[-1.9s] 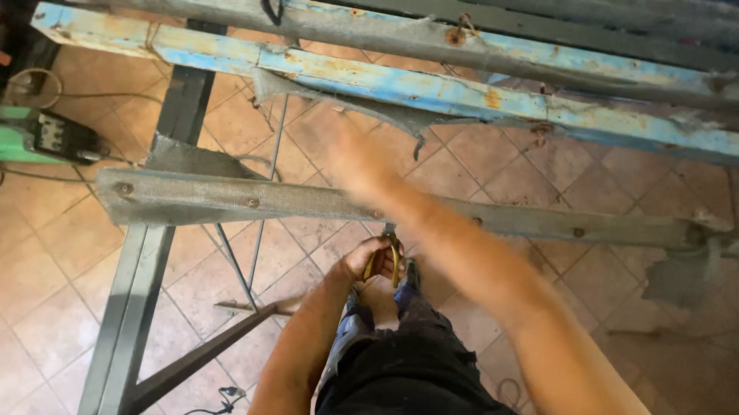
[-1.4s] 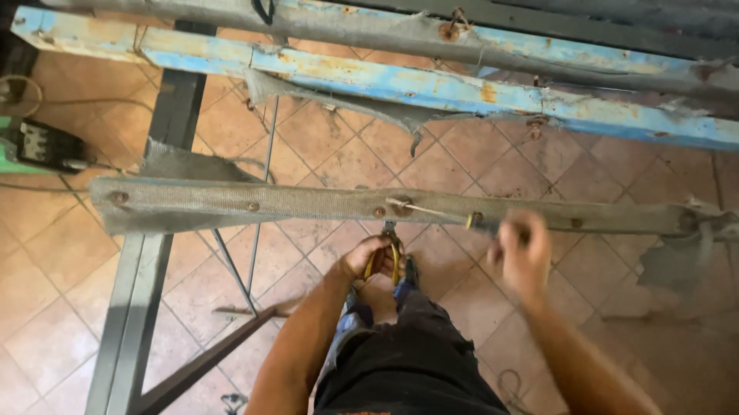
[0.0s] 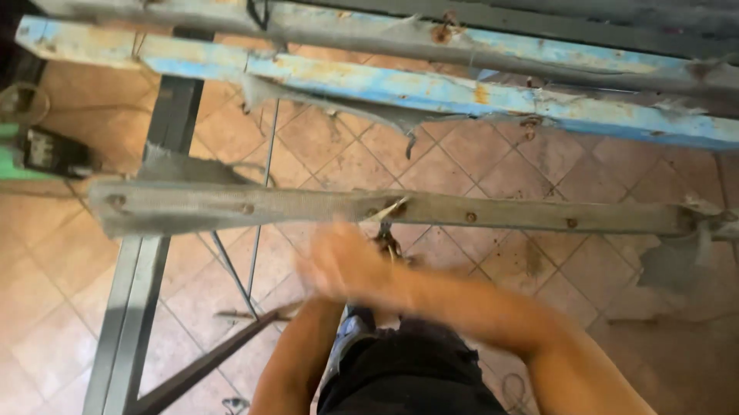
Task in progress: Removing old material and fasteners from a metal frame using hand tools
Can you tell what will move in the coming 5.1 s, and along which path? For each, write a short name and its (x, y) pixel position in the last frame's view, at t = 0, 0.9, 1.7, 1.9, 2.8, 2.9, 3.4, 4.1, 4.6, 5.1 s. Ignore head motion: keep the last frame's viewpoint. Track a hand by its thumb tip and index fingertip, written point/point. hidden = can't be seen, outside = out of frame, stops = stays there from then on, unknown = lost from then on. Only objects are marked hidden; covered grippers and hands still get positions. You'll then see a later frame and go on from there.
yellow-handled pliers: (386, 241) (388, 246) (386, 229) (385, 246) (383, 250) (382, 245) (384, 251) (381, 260) (380, 261) (383, 250)
black and yellow screwdriver: (375, 217) (387, 232) (366, 210) (415, 244) (413, 246) (438, 230) (426, 242) (409, 260) (445, 189) (367, 241)
left hand: (325, 241)/(329, 242) (390, 242)/(396, 255) (337, 232)/(331, 226) (386, 237)/(393, 253) (386, 237)/(392, 251) (386, 238)/(396, 250) (386, 239)/(398, 251) (386, 245)/(390, 260) (382, 249)/(395, 264) (381, 248)/(394, 260)
right hand: (308, 262)/(311, 237) (334, 286)/(337, 281) (331, 208)/(330, 190) (415, 299)/(414, 288) (409, 286)/(409, 278) (449, 246)/(459, 226) (331, 152)/(330, 116) (401, 304)/(400, 289) (456, 154)/(477, 134) (297, 294)/(306, 286)

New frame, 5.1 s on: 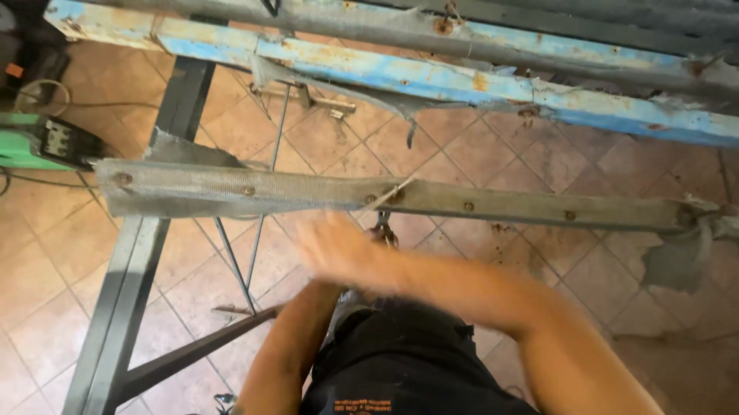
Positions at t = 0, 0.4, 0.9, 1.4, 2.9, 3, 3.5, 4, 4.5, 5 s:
yellow-handled pliers: (383, 233) (384, 237) (364, 268) (391, 276) (95, 355) (92, 381) (97, 356) stops
black and yellow screwdriver: (367, 207) (447, 200) (461, 151) (461, 291) (168, 267) (177, 260) (134, 257) (114, 265) (124, 265) (124, 265)
small rusty nut: hidden hidden (370, 234) (408, 239) (79, 306) (79, 306) (89, 325) hidden hidden hidden
left hand: (382, 231)/(394, 244) (384, 235)/(398, 251) (368, 265)/(379, 277) (396, 282)/(407, 290) (96, 330)/(48, 328) (94, 320)/(65, 313) (106, 312)/(95, 309) (126, 312)/(113, 303) (289, 252)/(285, 240) (400, 210)/(395, 197)
right hand: (297, 255)/(305, 249) (477, 207)/(481, 201) (504, 106)/(503, 93) (421, 245)/(415, 228) (119, 235)/(125, 232) (143, 221)/(156, 232) (151, 262)/(139, 245) (146, 260)/(128, 239) (310, 250)/(303, 240) (394, 198)/(407, 182)

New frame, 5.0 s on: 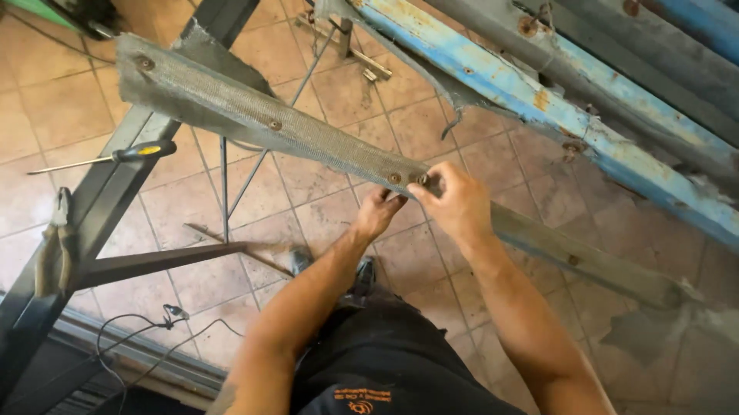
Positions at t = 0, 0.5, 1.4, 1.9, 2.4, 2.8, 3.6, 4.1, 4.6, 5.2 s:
long rusty eye bolt: (424, 181) (426, 178) (430, 180) (426, 177) (422, 175) (419, 175) (429, 170) (474, 198) (469, 242) (385, 245)
large rusty washer: hidden hidden hidden hidden hidden hidden hidden (365, 187) (436, 230) (402, 256)
left hand: (408, 197)/(408, 182) (410, 194)/(411, 177) (402, 182)/(417, 180) (397, 182)/(407, 182) (399, 199)/(399, 204) (410, 189)/(405, 176) (409, 186)/(411, 168) (358, 169)/(386, 172) (431, 227)/(431, 193) (400, 252)/(413, 232)
right hand: (413, 185)/(430, 173) (418, 179)/(422, 173) (423, 179)/(420, 168) (421, 173)/(418, 166) (421, 170)/(417, 165) (423, 173)/(420, 167) (415, 177)/(429, 160) (528, 179)/(502, 187) (531, 238)/(506, 241) (421, 268)/(398, 256)

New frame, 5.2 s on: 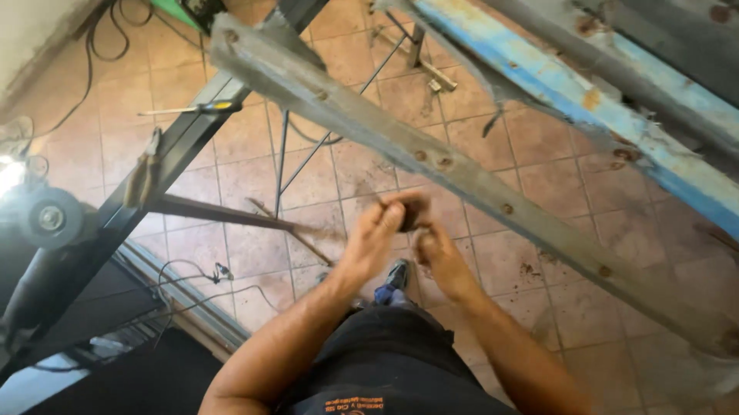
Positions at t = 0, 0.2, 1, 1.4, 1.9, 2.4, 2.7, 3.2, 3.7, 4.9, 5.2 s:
long rusty eye bolt: (398, 212) (323, 204) (114, 206) (106, 181) (133, 174) (124, 187) (107, 197) (77, 233) (29, 260) (136, 91) (112, 140)
large rusty washer: (406, 216) (323, 227) hidden hidden hidden hidden hidden hidden hidden hidden hidden
small rusty nut: hidden hidden (190, 191) (167, 173) hidden hidden hidden (162, 216) (114, 240) hidden hidden
left hand: (404, 209)/(422, 196) (340, 222)/(346, 221) (181, 222)/(193, 214) (183, 204)/(190, 200) (198, 198)/(204, 196) (196, 208)/(201, 204) (192, 213)/(197, 209) (162, 237)/(167, 233) (129, 256)/(134, 251) (189, 122)/(191, 124) (162, 161)/(164, 159)
right hand: (428, 239)/(410, 229) (401, 266)/(394, 249) (232, 203)/(227, 179) (220, 184)/(215, 174) (223, 172)/(242, 181) (228, 184)/(246, 185) (211, 190)/(237, 196) (197, 216)/(218, 217) (153, 244)/(175, 232) (211, 100)/(245, 108) (177, 133)/(211, 139)

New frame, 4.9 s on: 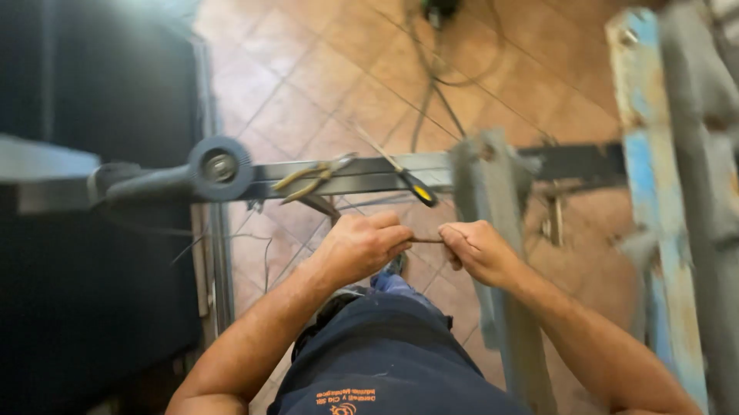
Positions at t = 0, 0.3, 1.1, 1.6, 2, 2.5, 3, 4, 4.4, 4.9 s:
yellow-handled pliers: (314, 176) (314, 176) (342, 197) (409, 260) (416, 290) (330, 271) (339, 247) outside outside outside
black and yellow screwdriver: (400, 171) (400, 171) (400, 171) (400, 171) (400, 171) (400, 171) (400, 171) outside outside outside
long rusty eye bolt: (420, 240) (373, 227) (327, 174) hidden hidden hidden (334, 166) (340, 169) (340, 169) hidden
left hand: (410, 240)/(409, 240) (354, 234)/(356, 231) (301, 181)/(306, 175) (342, 187)/(344, 169) (393, 190)/(398, 163) (365, 133)/(368, 129) (333, 165)/(334, 153) outside outside outside
right hand: (440, 229)/(453, 249) (384, 214)/(401, 238) (366, 212)/(365, 192) (430, 217)/(418, 220) (435, 242)/(426, 244) (320, 226)/(326, 215) (331, 198)/(328, 206) outside/(414, 406) outside outside

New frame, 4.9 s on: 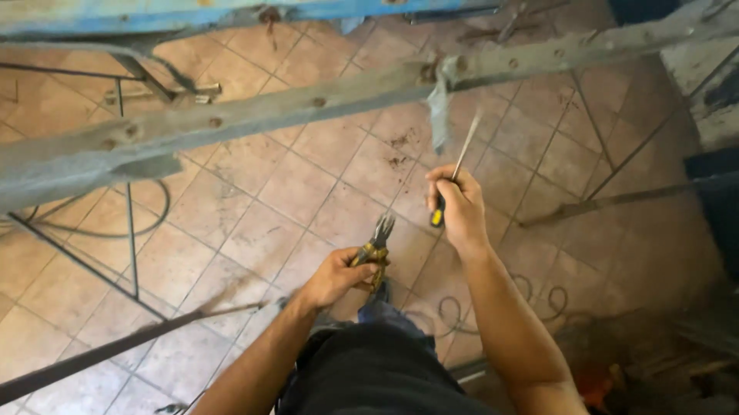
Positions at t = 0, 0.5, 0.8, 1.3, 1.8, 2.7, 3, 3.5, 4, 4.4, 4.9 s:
yellow-handled pliers: (373, 249) (400, 167) (409, 144) (386, 90) (392, 75) (384, 75) (384, 74) (382, 77) stops
black and yellow screwdriver: (451, 182) (482, 78) (464, 40) (489, 72) (456, 129) (490, 59) (459, 15) (405, 76) (489, 62) (429, 20) (423, 84)
rusty eye bolt with tied fabric strip: (433, 73) (433, 73) (433, 73) (433, 73) (431, 80) (433, 84) (429, 91) (432, 68) (437, 80) (431, 88) (435, 64)
left hand: (379, 266)/(378, 263) (406, 185)/(404, 188) (418, 156)/(410, 160) (395, 111)/(378, 90) (386, 98)/(379, 73) (378, 98)/(371, 66) (386, 94)/(377, 61) (386, 100)/(373, 75) (386, 99)/(370, 70) stops
right hand: (433, 182)/(425, 177) (467, 106)/(476, 78) (443, 61)/(451, 45) (493, 92)/(474, 81) (456, 137)/(444, 135) (487, 84)/(500, 64) outside (353, 106)/(347, 96) (517, 71)/(520, 54) outside (383, 120)/(375, 121)

